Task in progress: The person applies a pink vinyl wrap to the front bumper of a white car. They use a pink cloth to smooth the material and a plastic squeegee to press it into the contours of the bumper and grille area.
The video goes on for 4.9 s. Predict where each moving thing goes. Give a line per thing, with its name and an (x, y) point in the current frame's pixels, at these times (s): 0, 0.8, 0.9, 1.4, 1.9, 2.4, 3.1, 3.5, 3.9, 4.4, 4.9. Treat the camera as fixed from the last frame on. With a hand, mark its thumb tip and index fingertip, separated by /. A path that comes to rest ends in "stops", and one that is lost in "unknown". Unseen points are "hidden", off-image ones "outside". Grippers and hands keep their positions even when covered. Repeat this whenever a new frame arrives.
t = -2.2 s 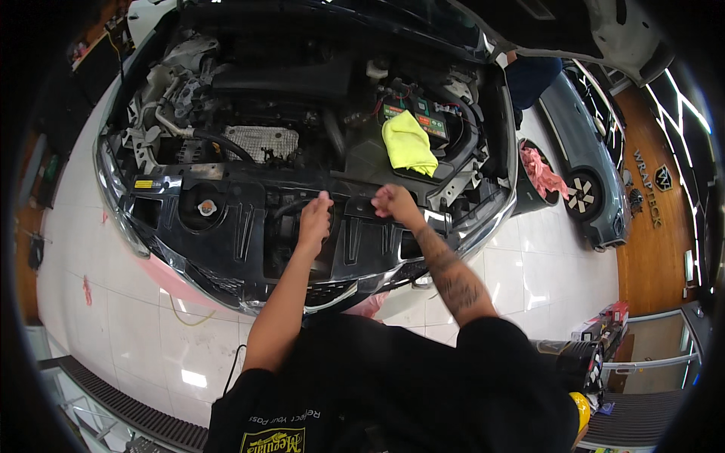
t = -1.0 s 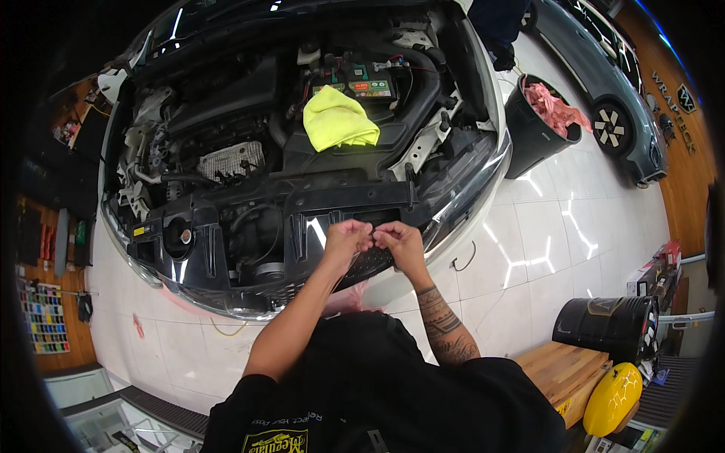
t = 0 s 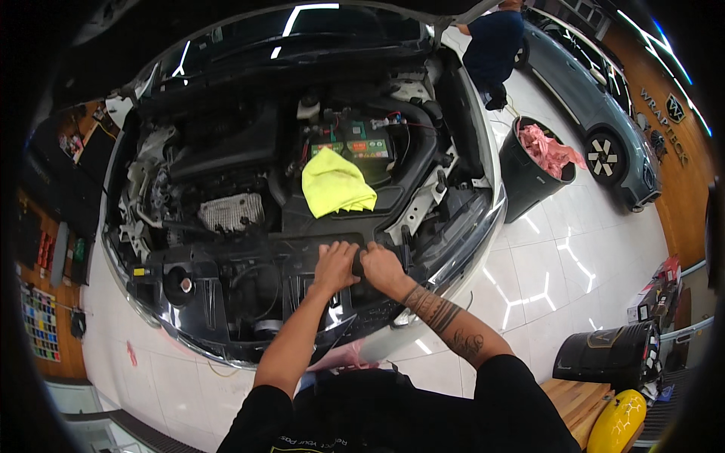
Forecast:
large crumpled pink vinyl wrap sheet: (346, 356) (346, 356) (346, 356) (346, 356) (346, 356) (346, 356) (346, 356) (346, 356) (346, 356) (359, 374) (343, 357)
left hand: (356, 280)/(357, 248) (358, 276)/(358, 248) (357, 275)/(358, 246) (357, 277)/(355, 247) (362, 277)/(353, 245) (357, 275)/(355, 246) (314, 352)/(317, 350) (348, 327)/(363, 312) (347, 323)/(364, 311) (351, 325)/(367, 313) (346, 321)/(362, 310)
right hand: (367, 261)/(368, 258) (357, 253)/(360, 250) (359, 256)/(363, 255) (371, 256)/(377, 254) (390, 262)/(395, 257) (359, 345)/(367, 343) (360, 331)/(361, 338) (358, 332)/(356, 335) (356, 334)/(355, 335) (350, 342)/(359, 345) (346, 359)/(354, 356)

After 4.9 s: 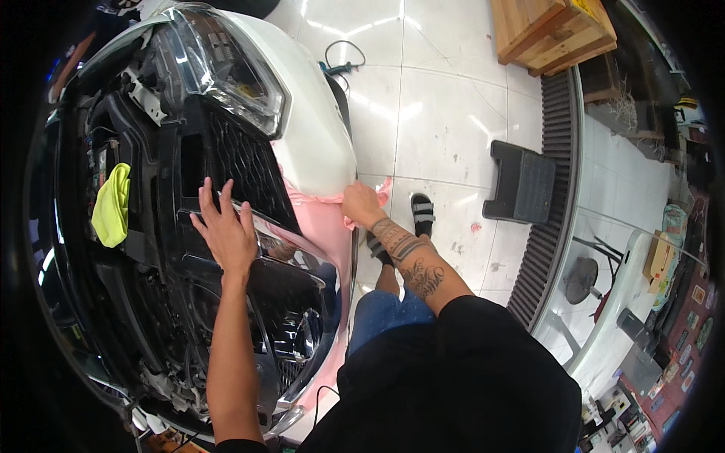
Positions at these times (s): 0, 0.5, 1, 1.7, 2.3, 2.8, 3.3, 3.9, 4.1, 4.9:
large crumpled pink vinyl wrap sheet: (351, 204) (360, 191) (372, 206) (361, 246) (379, 253) (354, 252) stops
narrow pink vinyl strip: hidden hidden hidden (347, 211) (347, 211) (351, 215) (351, 212) (353, 208) (357, 213) (359, 221)
left hand: (244, 205)/(228, 182) (338, 258)/(335, 241) (348, 248)/(347, 229) (350, 271)/(350, 254) (366, 259)/(384, 231) (349, 295)/(355, 269) (343, 275)/(328, 262) (348, 272)/(326, 259) (338, 271)/(329, 258) (318, 279)/(308, 273)
right hand: (348, 202)/(349, 191) (345, 204)/(344, 206) (344, 206)/(344, 206) (331, 232)/(329, 233) (352, 210)/(355, 202) (352, 208)/(355, 207) (349, 208)/(357, 198) (350, 202)/(358, 194) (354, 209)/(359, 204) (350, 218)/(356, 209)

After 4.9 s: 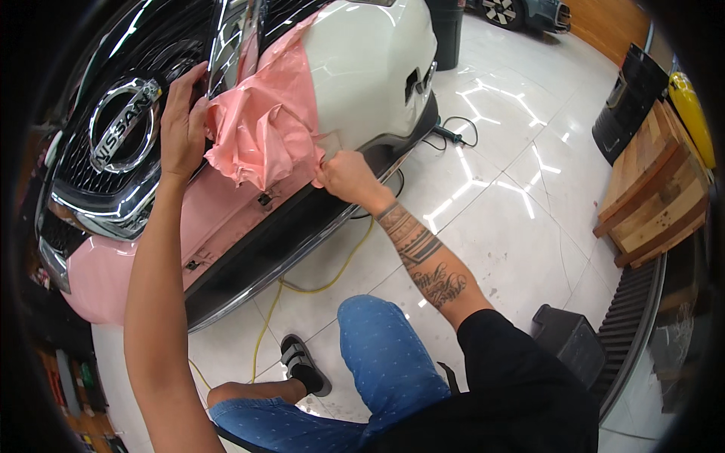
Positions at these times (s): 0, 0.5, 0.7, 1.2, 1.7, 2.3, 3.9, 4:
narrow pink vinyl strip: (318, 170) (301, 197) (292, 210) (272, 252) (250, 293) (255, 296) (271, 289) (273, 285)
left hand: (201, 99)/(206, 63) (205, 96)/(210, 62) (201, 97)/(206, 65) (211, 92)/(213, 62) (214, 123)/(215, 123) (257, 243)/(256, 257) (273, 264)/(270, 271) (271, 266)/(268, 272)
right hand: (316, 170)/(332, 177) (300, 200)/(319, 212) (292, 214)/(313, 227) (272, 278)/(296, 284) (261, 309)/(279, 313) (269, 326)/(290, 329) (265, 201)/(268, 219) (264, 202)/(267, 220)

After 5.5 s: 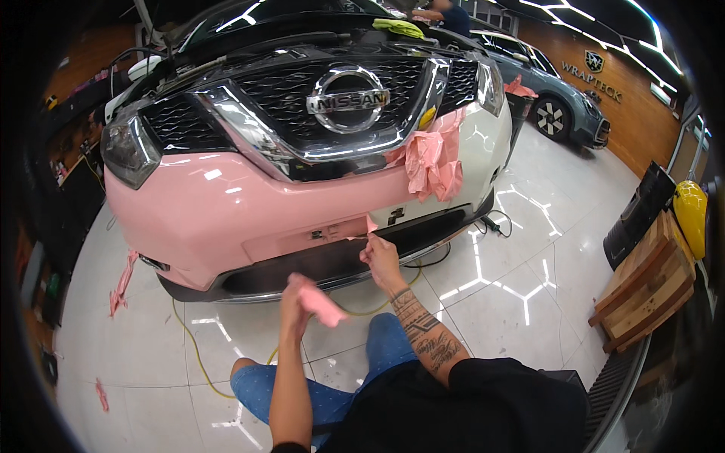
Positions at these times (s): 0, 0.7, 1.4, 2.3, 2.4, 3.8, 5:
narrow pink vinyl strip: (318, 301) (339, 251) (301, 306) (310, 325) (308, 328) (291, 294) (466, 340)
left hand: (295, 283)/(306, 285) (324, 239)/(343, 236) (295, 289)/(307, 285) (304, 318)/(309, 319) (305, 321)/(310, 321) (264, 262)/(269, 279) (356, 335)/(356, 316)
right hand: (372, 235)/(369, 249) (352, 259)/(355, 276) (314, 317)/(319, 323) (290, 260)/(303, 266) (288, 265)/(302, 270) (306, 304)/(312, 303) (466, 364)/(474, 362)

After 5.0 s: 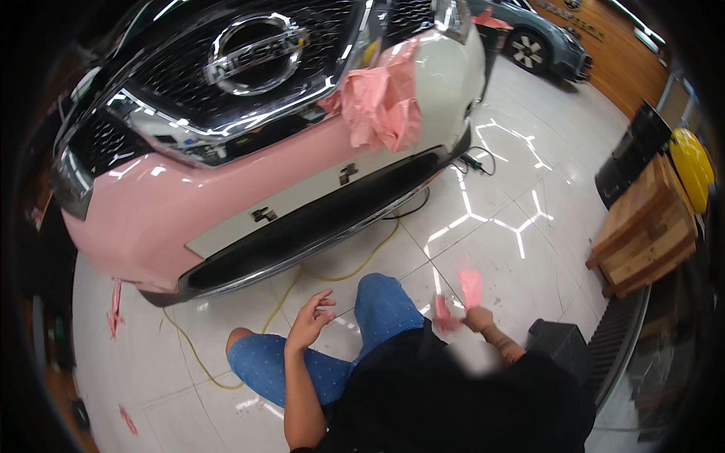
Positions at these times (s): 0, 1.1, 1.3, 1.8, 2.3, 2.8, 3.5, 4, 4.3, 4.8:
narrow pink vinyl strip: (461, 297) (371, 283) (357, 333) (330, 332) (359, 288) (330, 338) (328, 317) (138, 373) stops
left hand: (333, 314)/(331, 292) (315, 292)/(321, 282) (310, 296)/(299, 275) (316, 294)/(300, 272) (302, 286)/(311, 284) (283, 319)/(299, 315) (276, 315)/(262, 300) (130, 377)/(131, 377) (135, 359)/(130, 355) (272, 265)/(272, 250)
right hand: (463, 323)/(471, 320) (354, 280)/(348, 264) (326, 289)/(313, 298) (330, 266)/(303, 286) (319, 304)/(329, 307) (290, 333)/(288, 299) (286, 294)/(273, 304) (315, 325)/(317, 315) (361, 286)/(360, 283) (416, 45)/(437, 68)

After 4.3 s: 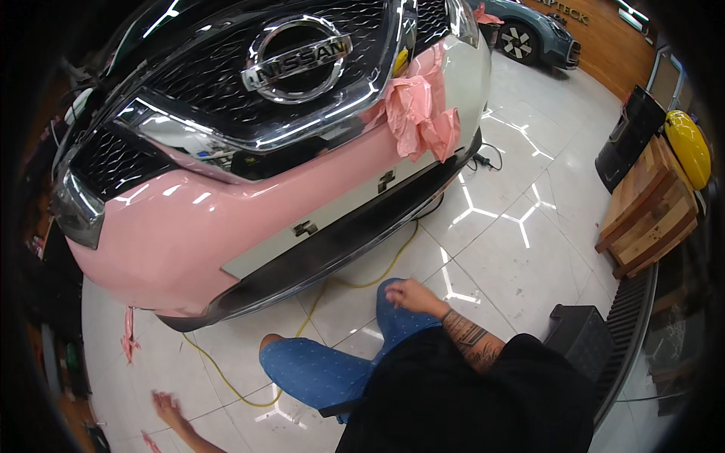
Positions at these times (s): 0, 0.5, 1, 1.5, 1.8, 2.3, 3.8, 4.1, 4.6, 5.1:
large crumpled pink vinyl wrap sheet: (420, 113) (420, 113) (423, 104) (443, 117) (415, 114) (419, 114) (456, 171) (458, 170) (455, 158) (457, 131)
left hand: (157, 401)/(150, 398) (309, 286)/(307, 271) (403, 124)/(393, 100) (438, 75)/(450, 60) (373, 127)/(379, 112) (365, 173)/(376, 152) (424, 180)/(429, 178) (416, 166)/(430, 155) (416, 156)/(425, 155) (421, 128)/(422, 137)
right hand: (387, 292)/(384, 290) (424, 51)/(440, 71) (411, 59)/(435, 82) (427, 148)/(434, 123) (421, 146)/(431, 124) (419, 140)/(437, 125) (453, 181)/(464, 171) (456, 170)/(462, 165) (475, 147)/(464, 154) (413, 84)/(434, 103)

